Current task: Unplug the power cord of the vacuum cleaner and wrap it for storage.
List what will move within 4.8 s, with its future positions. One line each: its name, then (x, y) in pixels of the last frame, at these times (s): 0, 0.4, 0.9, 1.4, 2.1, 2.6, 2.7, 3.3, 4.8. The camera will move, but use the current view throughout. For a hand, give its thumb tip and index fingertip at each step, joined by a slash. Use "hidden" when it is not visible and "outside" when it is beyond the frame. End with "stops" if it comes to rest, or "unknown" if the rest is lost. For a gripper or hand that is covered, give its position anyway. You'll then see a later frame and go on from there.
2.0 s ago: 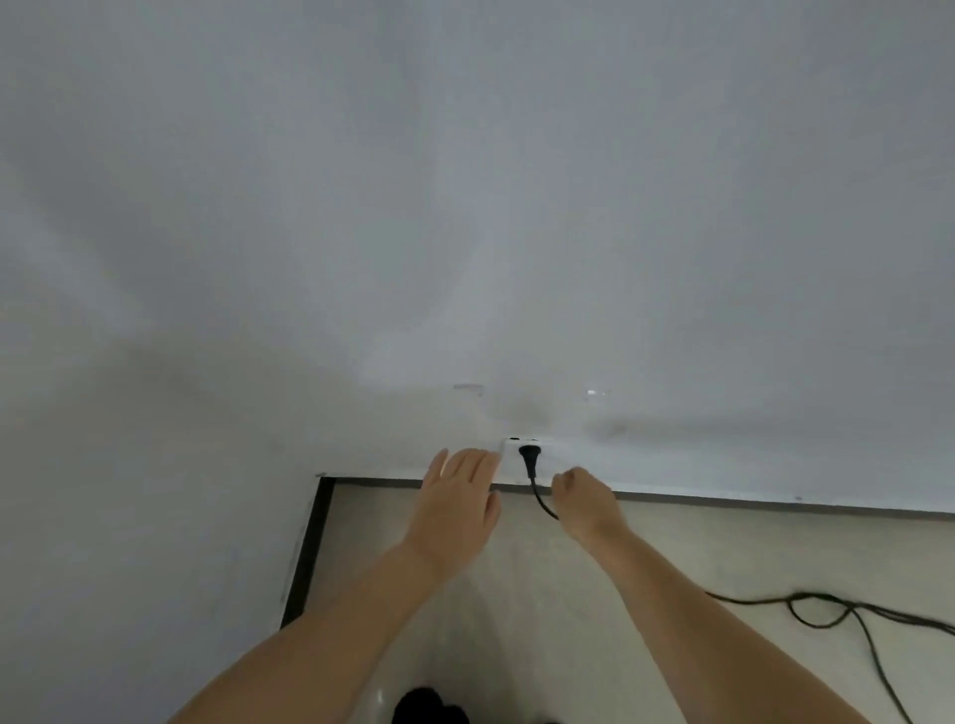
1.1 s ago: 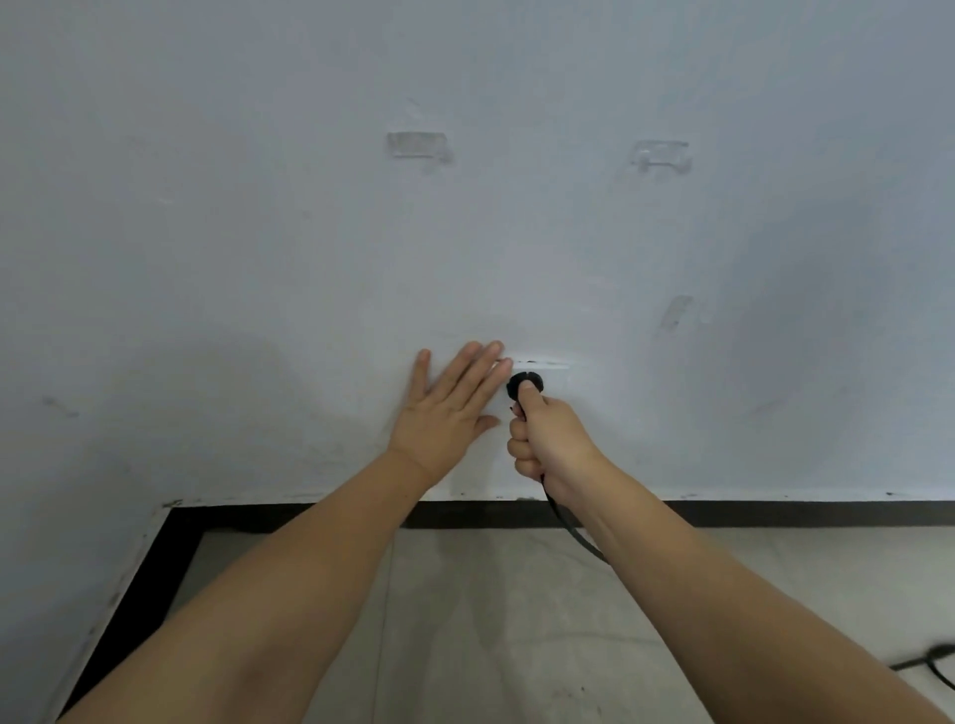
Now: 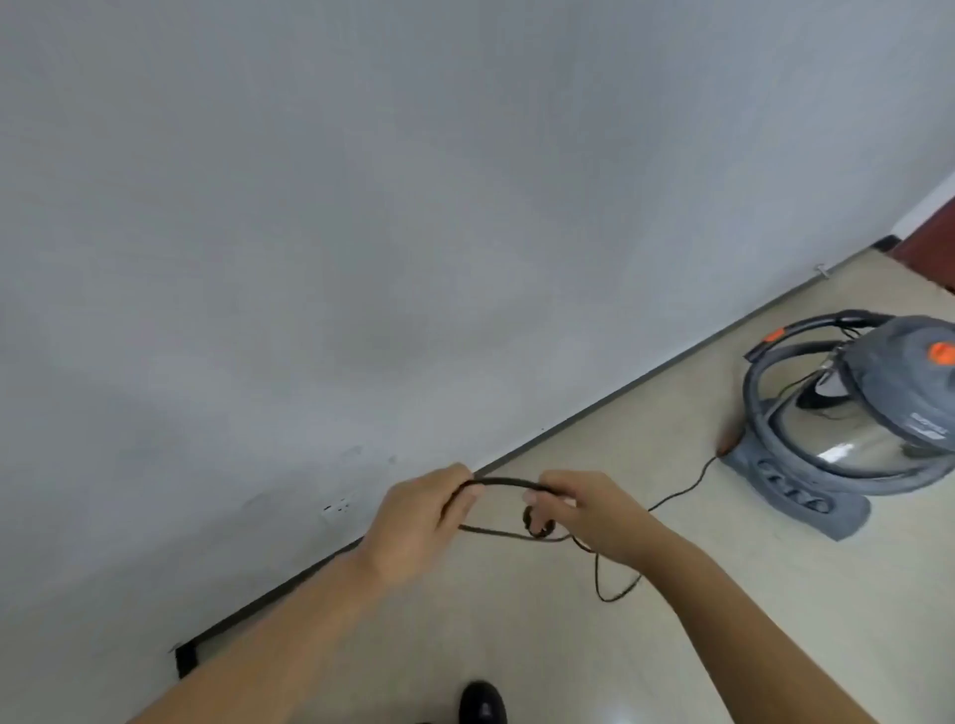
black power cord with plug: (534, 517) (954, 490) outside outside outside outside outside outside outside
left hand: (484, 483)/(469, 503) (602, 483)/(566, 507) outside (890, 465)/(874, 484) outside (865, 502)/(823, 509) outside/(949, 529) (946, 443)/(936, 471) outside
right hand: (522, 494)/(530, 518) outside outside outside outside outside outside outside outside

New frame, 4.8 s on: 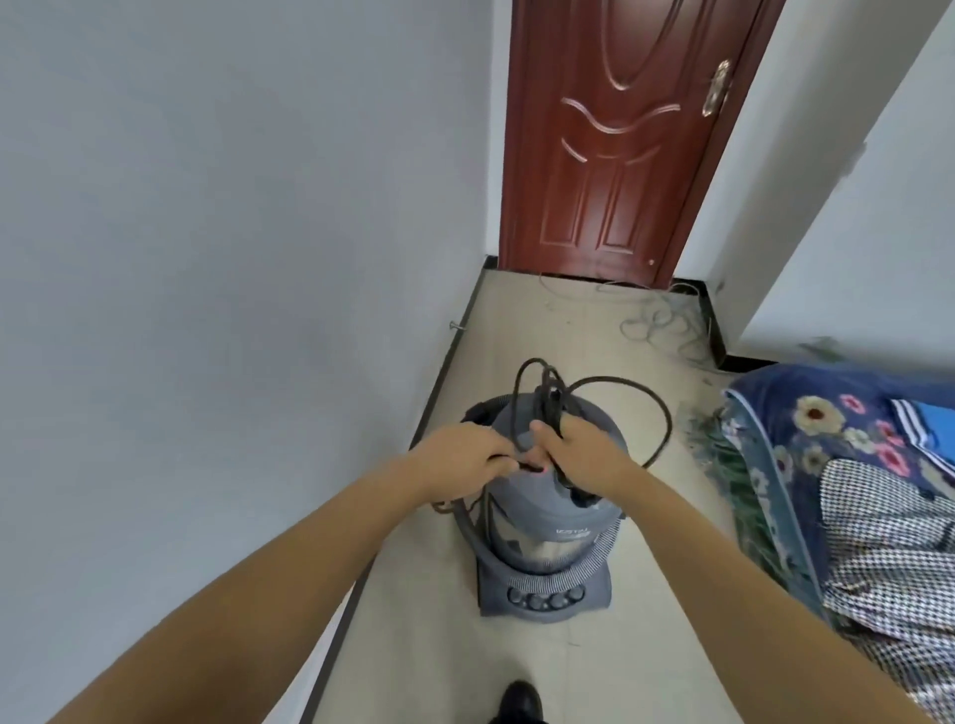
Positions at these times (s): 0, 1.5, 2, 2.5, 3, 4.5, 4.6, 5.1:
black power cord with plug: (560, 411) (527, 382) (486, 457) (584, 501) (685, 527) (627, 486) (621, 473) (613, 452)
grey canister vacuum cleaner with orange knobs: (546, 500) (546, 500) (552, 490) (576, 482) (630, 494) (634, 468) stops
left hand: (516, 460)/(501, 477) (567, 370)/(564, 363) (553, 421)/(570, 412) (569, 444)/(561, 428) (634, 477)/(614, 469) (611, 447)/(605, 447) (602, 433)/(600, 433) (630, 471)/(643, 450)
right hand: (533, 416)/(537, 456) (535, 366)/(531, 365) (495, 444)/(488, 451) (585, 493)/(585, 497) (672, 519)/(678, 510) (634, 502)/(661, 508) (636, 497)/(666, 501) (654, 484)/(704, 484)

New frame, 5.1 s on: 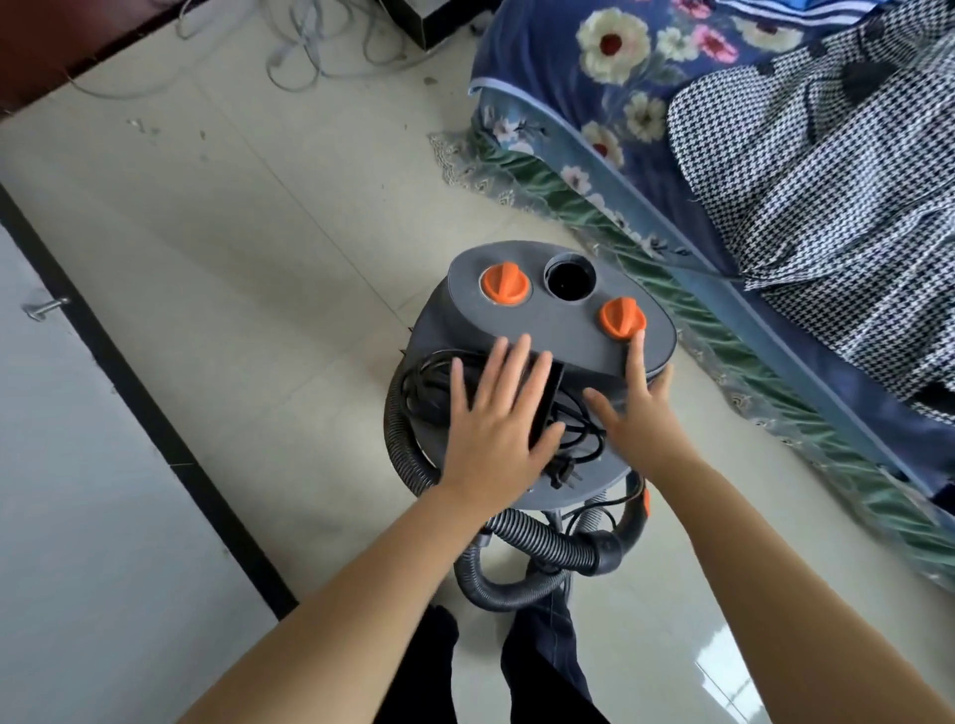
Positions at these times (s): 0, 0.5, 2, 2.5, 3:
black power cord with plug: (500, 406) (442, 357) outside outside outside
grey canister vacuum cleaner with orange knobs: (534, 381) (484, 334) outside outside outside
left hand: (552, 419)/(534, 358) (494, 367)/(488, 303) outside outside outside
right hand: (583, 387)/(638, 325) (523, 309)/(565, 251) outside outside outside

